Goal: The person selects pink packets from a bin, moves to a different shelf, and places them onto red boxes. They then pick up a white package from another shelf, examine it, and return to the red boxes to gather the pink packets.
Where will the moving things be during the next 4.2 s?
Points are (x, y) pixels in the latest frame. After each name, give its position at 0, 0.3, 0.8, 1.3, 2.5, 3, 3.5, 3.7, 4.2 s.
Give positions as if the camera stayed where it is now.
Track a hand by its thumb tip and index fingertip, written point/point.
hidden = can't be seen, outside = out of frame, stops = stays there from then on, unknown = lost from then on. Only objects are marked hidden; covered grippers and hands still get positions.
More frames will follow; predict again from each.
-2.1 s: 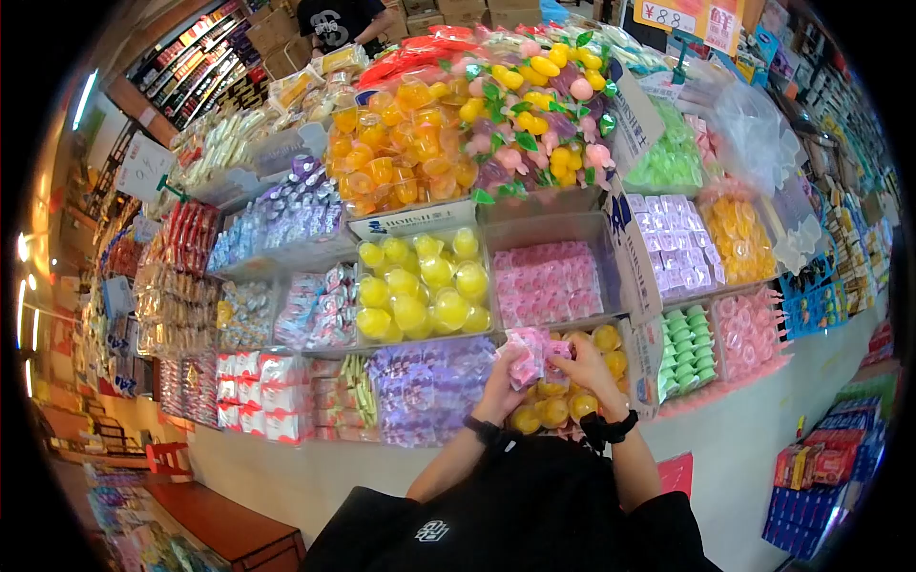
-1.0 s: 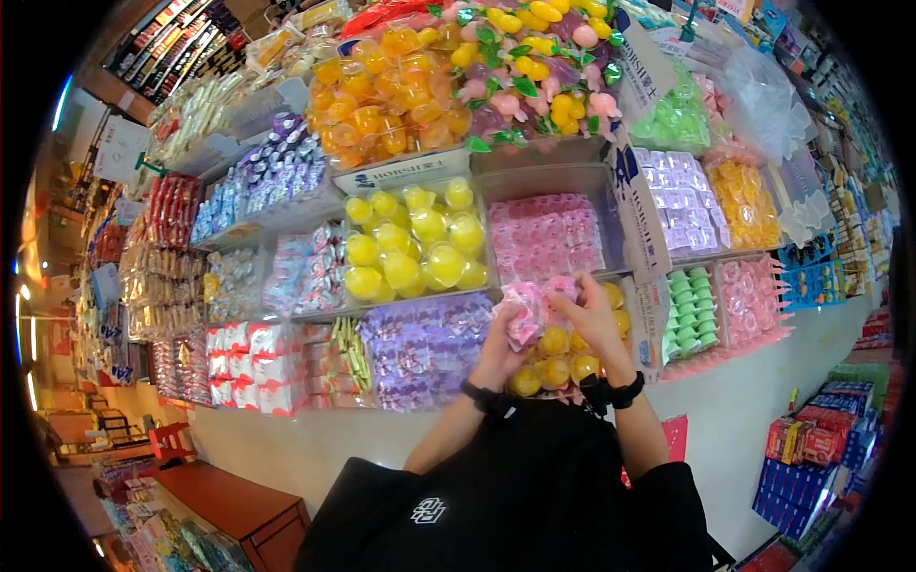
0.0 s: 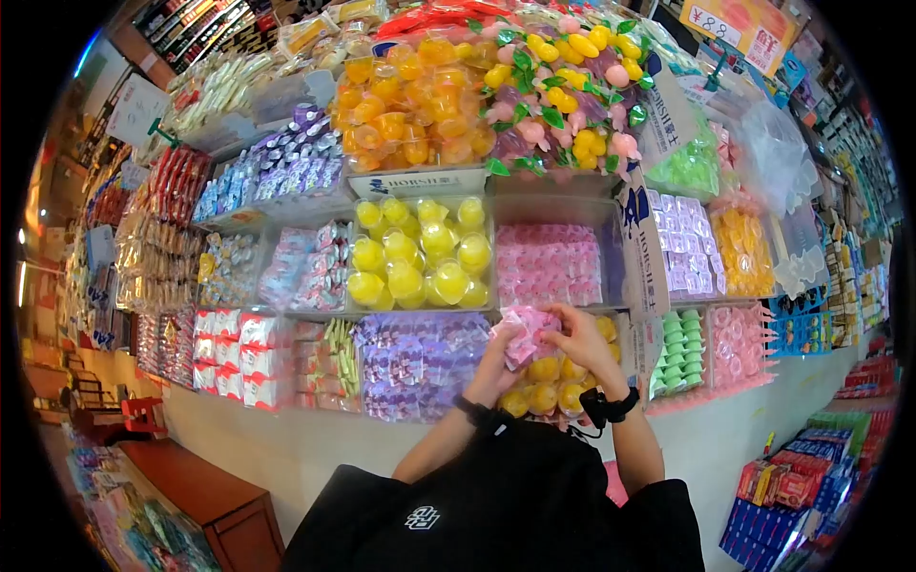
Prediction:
bunch of pink packets: (525, 333) (520, 332) (520, 329) (515, 332) (509, 326) (533, 350) stops
pink jelly packet: hidden hidden (551, 321) (588, 258) hidden hidden hidden hidden hidden
left hand: (519, 325)/(525, 314) (513, 324)/(519, 315) (516, 320)/(521, 311) (509, 323)/(515, 313) (501, 318)/(510, 307) (534, 345)/(543, 336) (527, 352)/(540, 342) stops
right hand: (548, 332)/(547, 309) (544, 328)/(550, 311) (549, 325)/(552, 312) (593, 253)/(589, 240) (534, 296)/(540, 290) (546, 336)/(552, 327) (559, 337)/(559, 337) (562, 334)/(560, 332) (561, 330)/(563, 321)

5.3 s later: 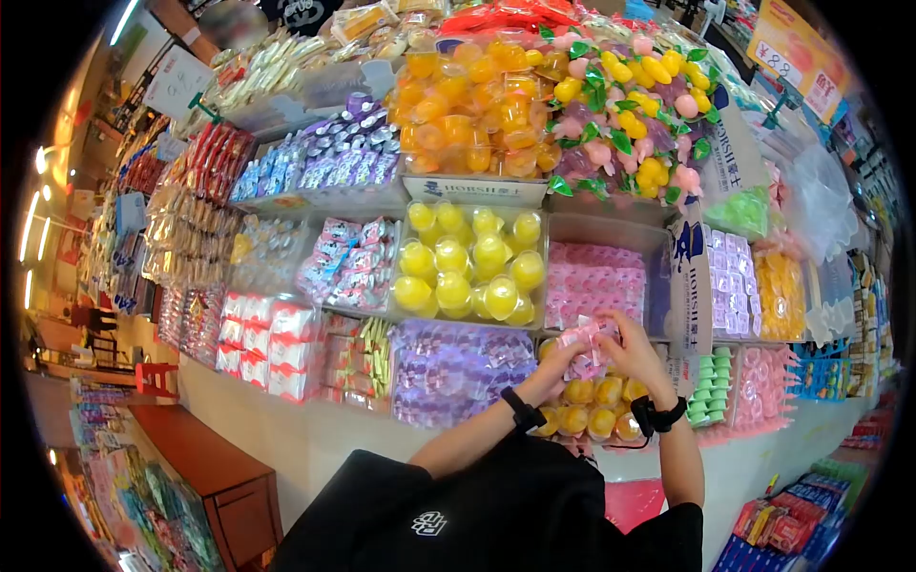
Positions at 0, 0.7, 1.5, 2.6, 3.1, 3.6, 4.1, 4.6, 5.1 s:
bunch of pink packets: (587, 347) (586, 346) (585, 353) (580, 353) (569, 392) (507, 449) (559, 388) (568, 387) (571, 400)
pink jelly packet: hidden (612, 322) (640, 289) hidden hidden hidden hidden hidden hidden
left hand: (588, 341)/(594, 333) (586, 337)/(591, 325) (580, 349)/(586, 339) (579, 350)/(585, 337) (567, 392)/(573, 378) (508, 455)/(516, 408) (561, 388)/(566, 369) (563, 384)/(572, 363) (568, 393)/(580, 376)
right hand: (601, 337)/(599, 318) (611, 316)/(612, 294) (643, 289)/(634, 281) (610, 313)/(618, 305) (578, 391)/(597, 370) (527, 464)/(534, 423) (583, 378)/(584, 375) (604, 381)/(597, 382) (610, 394)/(604, 397)

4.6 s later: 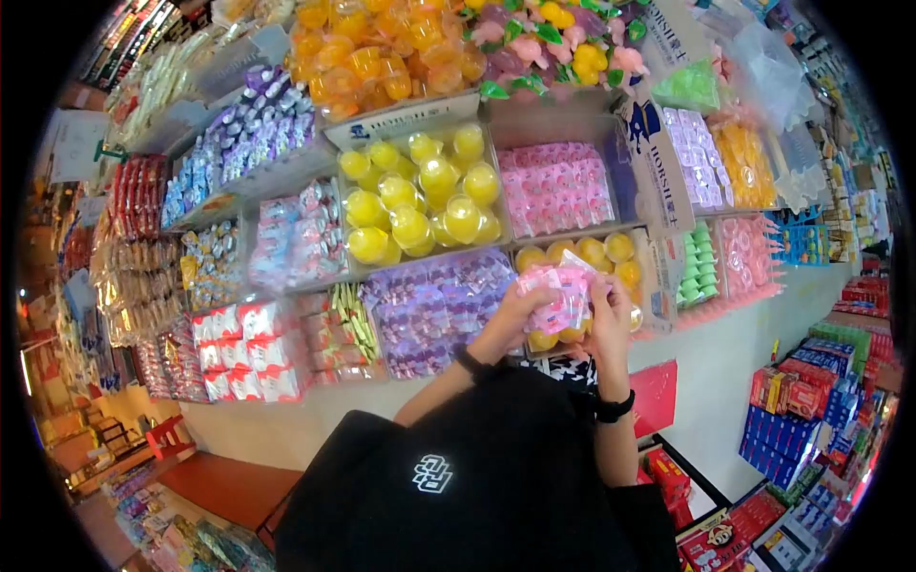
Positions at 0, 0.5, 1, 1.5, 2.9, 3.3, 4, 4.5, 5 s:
bunch of pink packets: (560, 293) (567, 306) (579, 328) (585, 339) (563, 294) (577, 252) (557, 242) (566, 251) (559, 240)
left hand: (554, 292)/(556, 267) (562, 300)/(568, 279) (581, 319)/(589, 304) (582, 330)/(593, 317) (559, 282)/(567, 271) (578, 231)/(582, 223) (557, 224)/(547, 215) (563, 237)/(555, 228) (557, 229)/(551, 221)
right hand: (595, 277)/(588, 281) (606, 290)/(600, 295) (605, 311)/(603, 299) (614, 348)/(609, 315) (568, 309)/(584, 279) (596, 278)/(608, 253) (565, 264)/(581, 246) (570, 280)/(583, 255) (582, 259)/(582, 240)

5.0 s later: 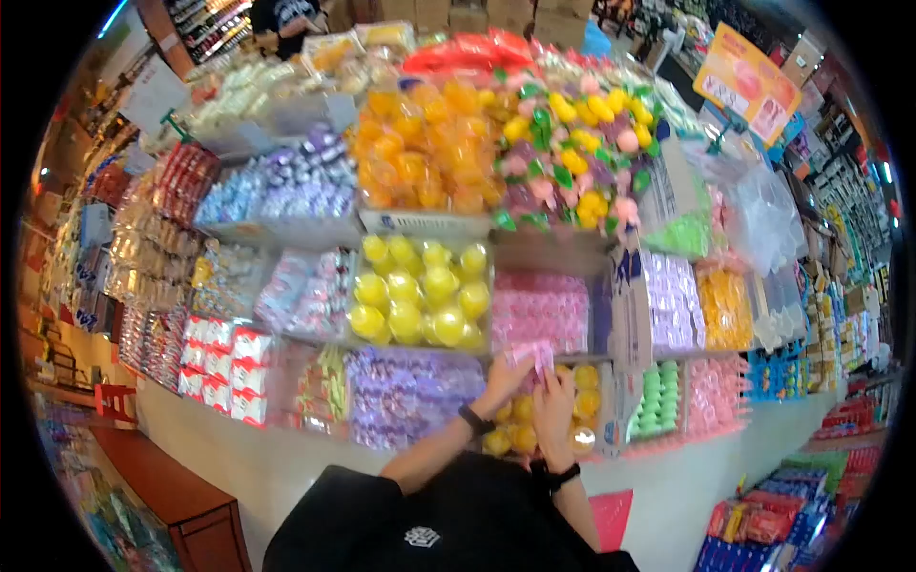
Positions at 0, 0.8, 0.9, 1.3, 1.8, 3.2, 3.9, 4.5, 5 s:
bunch of pink packets: (528, 360) (533, 355) (532, 355) (532, 353) (531, 352) (526, 377) (515, 372) (527, 386) (531, 388)
left hand: (530, 350)/(527, 343) (534, 349)/(531, 338) (535, 349)/(530, 339) (533, 348)/(529, 339) (533, 349)/(530, 338) (524, 373)/(533, 354) (512, 368)/(515, 350) (527, 381)/(530, 368) (526, 385)/(529, 370)
right hand: (543, 380)/(547, 364) (585, 272)/(595, 283) (582, 268)/(594, 282) (581, 277)/(589, 282) (580, 287)/(587, 289) (589, 286)/(597, 284) (590, 288)/(597, 292) (526, 406)/(534, 400) (534, 405)/(543, 398)

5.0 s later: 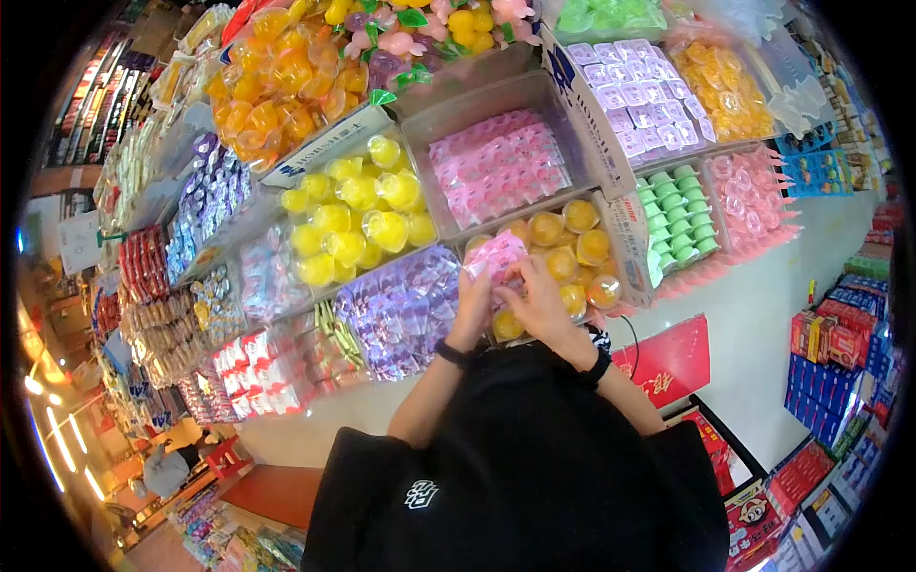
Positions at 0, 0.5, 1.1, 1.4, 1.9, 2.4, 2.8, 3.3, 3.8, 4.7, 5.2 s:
bunch of pink packets: (497, 263) (485, 266) (450, 269) (451, 261) (445, 258) (454, 254) (444, 261) (456, 259) (462, 255) (455, 259) (458, 265)
pink jelly packet: hidden (499, 216) (452, 146) (448, 150) (445, 147) hidden hidden hidden hidden hidden hidden
pink jelly packet: hidden hidden hidden hidden hidden hidden (465, 200) (464, 142) (458, 144) hidden hidden
left hand: (492, 260)/(493, 241) (483, 259)/(483, 235) (446, 267)/(440, 244) (446, 260)/(442, 239) (440, 258)/(435, 235) (447, 256)/(450, 234) (443, 255)/(440, 234) (448, 257)/(446, 236) (457, 256)/(453, 234) stops
right hand: (504, 284)/(511, 271) (507, 238)/(514, 198) (455, 140)/(459, 126) (439, 146)/(446, 133) (438, 138)/(445, 128) (458, 238)/(464, 215) (459, 196)/(467, 183) (463, 135)/(467, 122) (457, 139)/(460, 128) (466, 243)/(456, 223) (457, 222)/(464, 215)

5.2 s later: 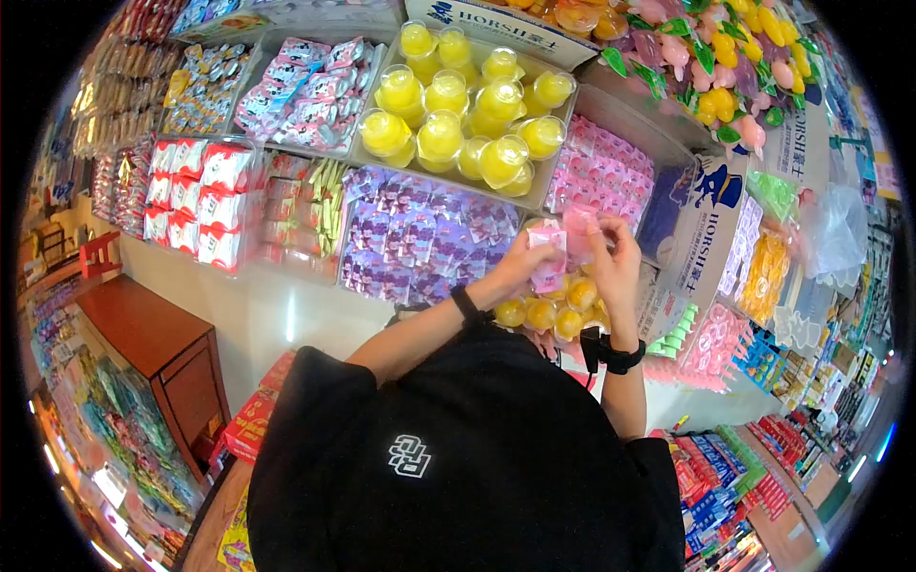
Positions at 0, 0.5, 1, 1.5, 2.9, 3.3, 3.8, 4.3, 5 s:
bunch of pink packets: (547, 252) (546, 249) (549, 247) (559, 243) (547, 228) (556, 237) (556, 248) (551, 249) (550, 238)
pink jelly packet: hidden hidden hidden hidden hidden hidden (587, 235) (590, 238) (619, 229)
left hand: (557, 251)/(567, 224) (555, 240)/(558, 226) (556, 233)/(559, 225) (567, 230)/(569, 223) (556, 217)/(559, 207) (562, 231)/(568, 227) (562, 242)/(570, 238) (552, 246)/(561, 231) (555, 225)/(559, 214)
right hand: (591, 225)/(595, 223) (563, 241)/(566, 229) (564, 247)/(567, 232) (571, 250)/(585, 223) (588, 190)/(590, 182) (581, 240)/(584, 215) (574, 237)/(574, 220) (591, 232)/(591, 221) (631, 211)/(620, 204)

